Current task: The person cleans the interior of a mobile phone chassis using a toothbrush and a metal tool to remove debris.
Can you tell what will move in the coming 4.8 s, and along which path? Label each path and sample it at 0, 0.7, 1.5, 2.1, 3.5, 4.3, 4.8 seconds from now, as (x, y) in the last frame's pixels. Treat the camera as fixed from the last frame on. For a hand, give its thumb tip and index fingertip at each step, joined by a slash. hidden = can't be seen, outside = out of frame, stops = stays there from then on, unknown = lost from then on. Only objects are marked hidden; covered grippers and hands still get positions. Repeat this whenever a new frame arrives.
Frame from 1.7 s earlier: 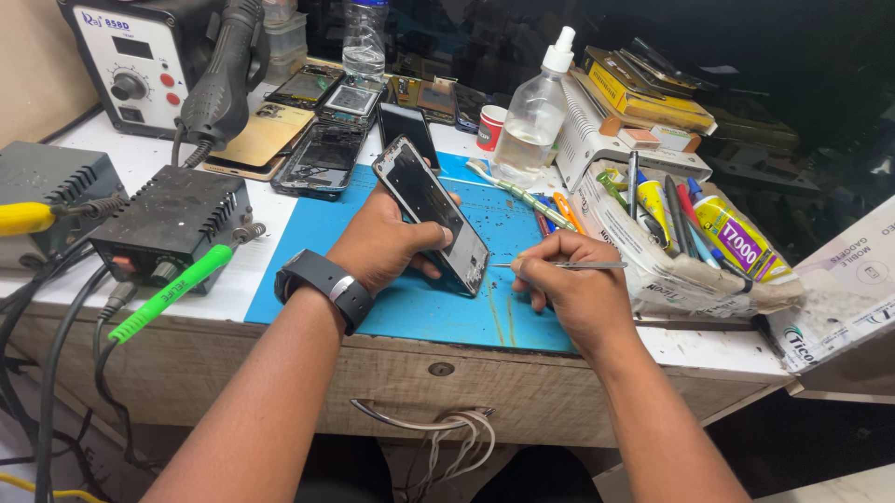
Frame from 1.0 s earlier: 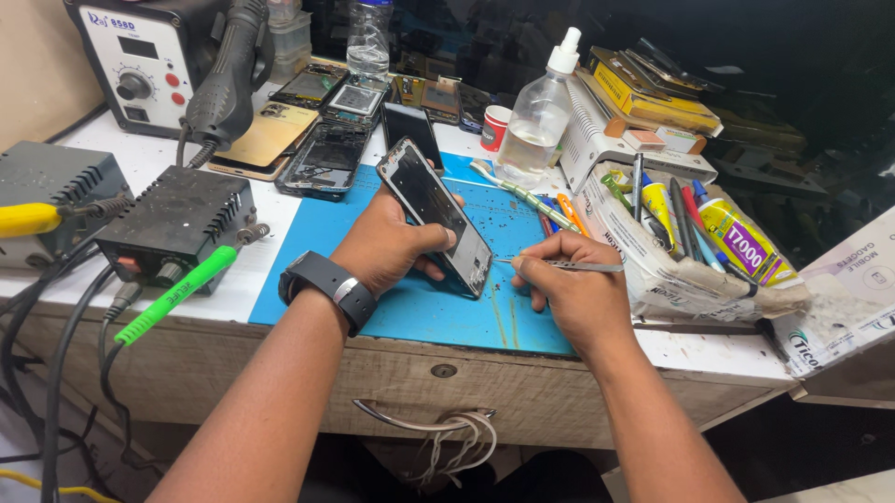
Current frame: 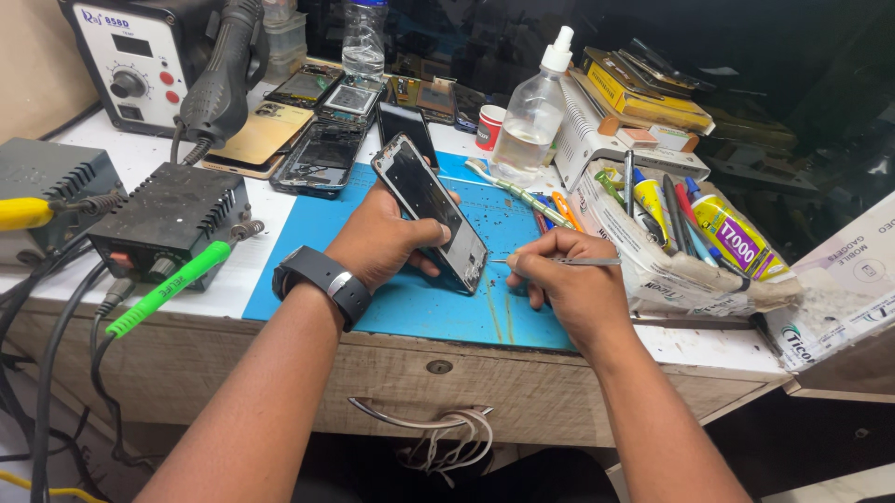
left hand: (444, 232)/(438, 178) (443, 232)/(445, 191) (443, 232)/(440, 186) (442, 233)/(443, 186) (443, 234)/(445, 190) (442, 235)/(454, 199) (441, 236)/(455, 200)

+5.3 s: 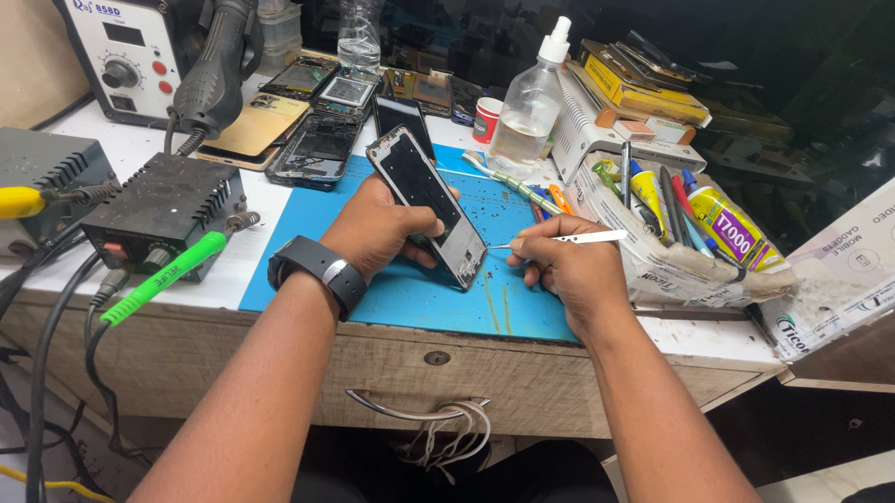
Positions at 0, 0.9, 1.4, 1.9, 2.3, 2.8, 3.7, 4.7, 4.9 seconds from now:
right hand: (520, 247)/(523, 242) (519, 247)/(523, 242) (521, 249)/(523, 244) (522, 248)/(524, 246) (521, 250)/(524, 246) (522, 249)/(524, 245) (519, 251)/(521, 245) (532, 238)/(532, 236) (537, 232)/(534, 222)

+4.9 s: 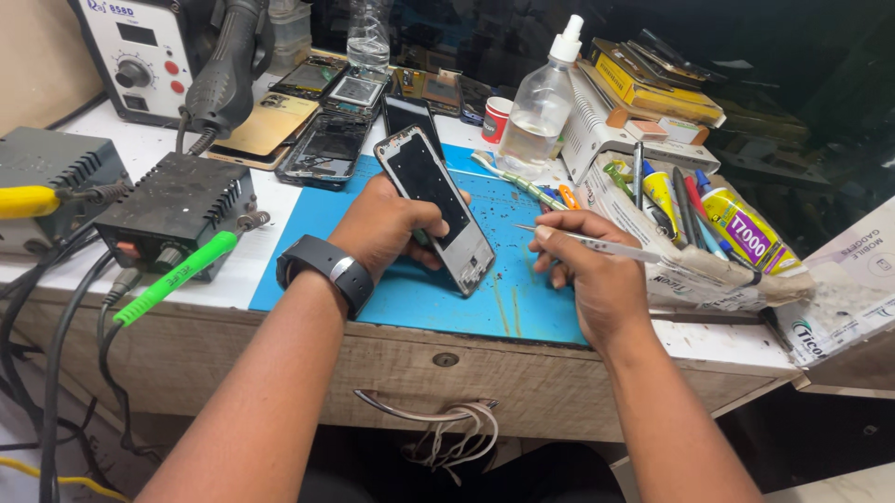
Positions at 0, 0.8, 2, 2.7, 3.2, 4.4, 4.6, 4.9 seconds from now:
metal tweezers: (587, 242) (591, 250) (558, 285) (565, 285) (562, 288) (566, 295) stops
left hand: (438, 223)/(459, 198) (440, 207)/(438, 169) (431, 201)/(418, 183) stops
right hand: (545, 233)/(542, 223) (552, 247)/(542, 239) (510, 293)/(517, 291) stops

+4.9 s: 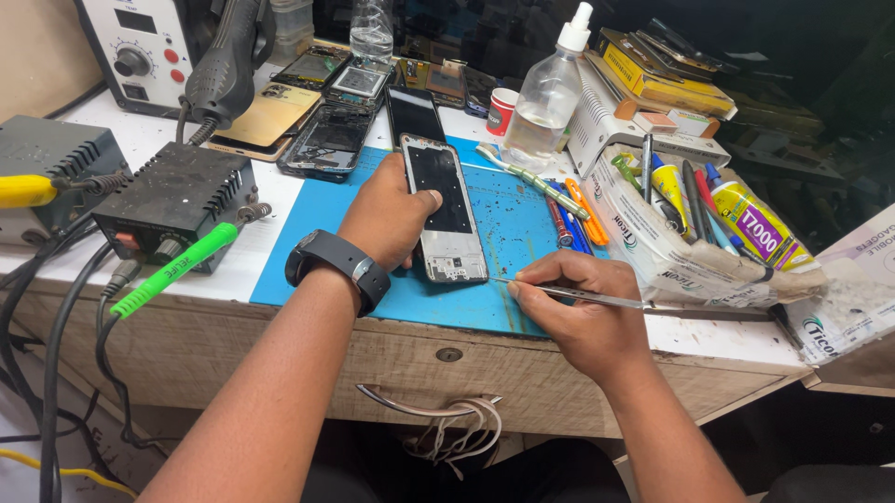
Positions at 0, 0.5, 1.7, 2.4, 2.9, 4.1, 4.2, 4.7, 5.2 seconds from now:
open phone chassis: (443, 208) (444, 208) (446, 207) (453, 205) (454, 202) (451, 204) (449, 203) (448, 213) (455, 227)
left hand: (437, 195)/(428, 175) (438, 195)/(427, 177) (439, 194)/(428, 173) (454, 188)/(445, 146) (450, 193)/(442, 157) (449, 188)/(443, 159) (441, 194)/(432, 171) (444, 199)/(441, 198) (447, 208)/(439, 208)

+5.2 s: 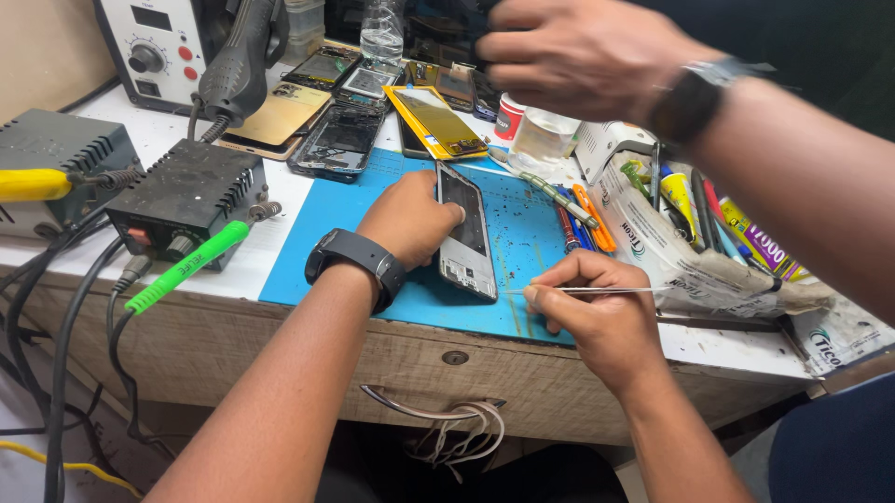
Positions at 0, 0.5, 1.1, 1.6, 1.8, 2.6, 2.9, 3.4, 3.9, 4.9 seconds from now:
metal tweezers: (582, 291) (585, 298) (583, 321) (567, 306) (582, 318) (583, 315) (571, 303) (581, 309) (547, 231) (599, 301)
right hand: (532, 293)/(535, 291) (531, 302)/(534, 299) (525, 308)/(531, 308) (513, 294)/(521, 292) (520, 307)/(526, 307) (524, 306)/(528, 305) (515, 293)/(520, 293) (525, 300)/(526, 301) (508, 234)/(507, 234) (549, 309)/(551, 308)

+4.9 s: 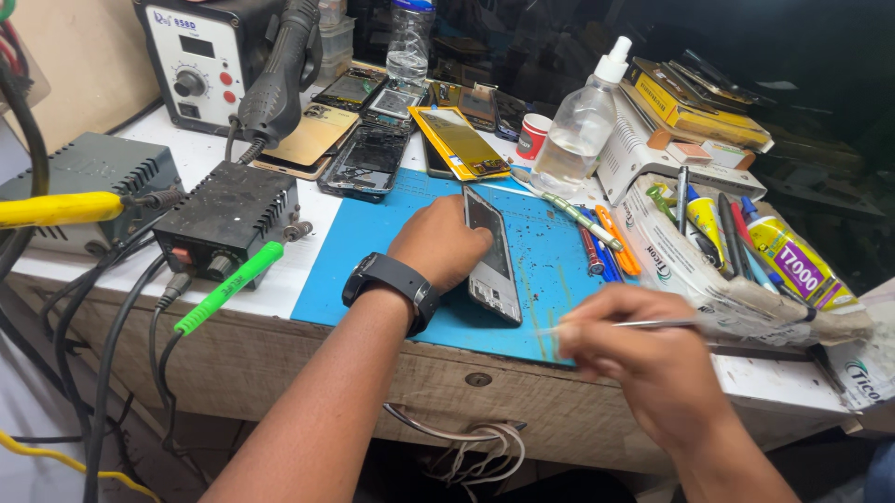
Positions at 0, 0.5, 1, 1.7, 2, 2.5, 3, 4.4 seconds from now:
metal tweezers: (624, 326) (613, 322) (597, 323) (615, 317) (619, 311) (614, 314) stops
left hand: (481, 233)/(474, 225) (483, 232)/(480, 209) (483, 235)/(480, 211) (487, 233)/(484, 208) stops
right hand: (573, 332)/(574, 331) (564, 321)/(555, 316) (555, 313)/(555, 299) (564, 320)/(557, 322) (565, 315)/(560, 319) (558, 317)/(557, 325) (560, 305)/(559, 313) (552, 306)/(552, 316)

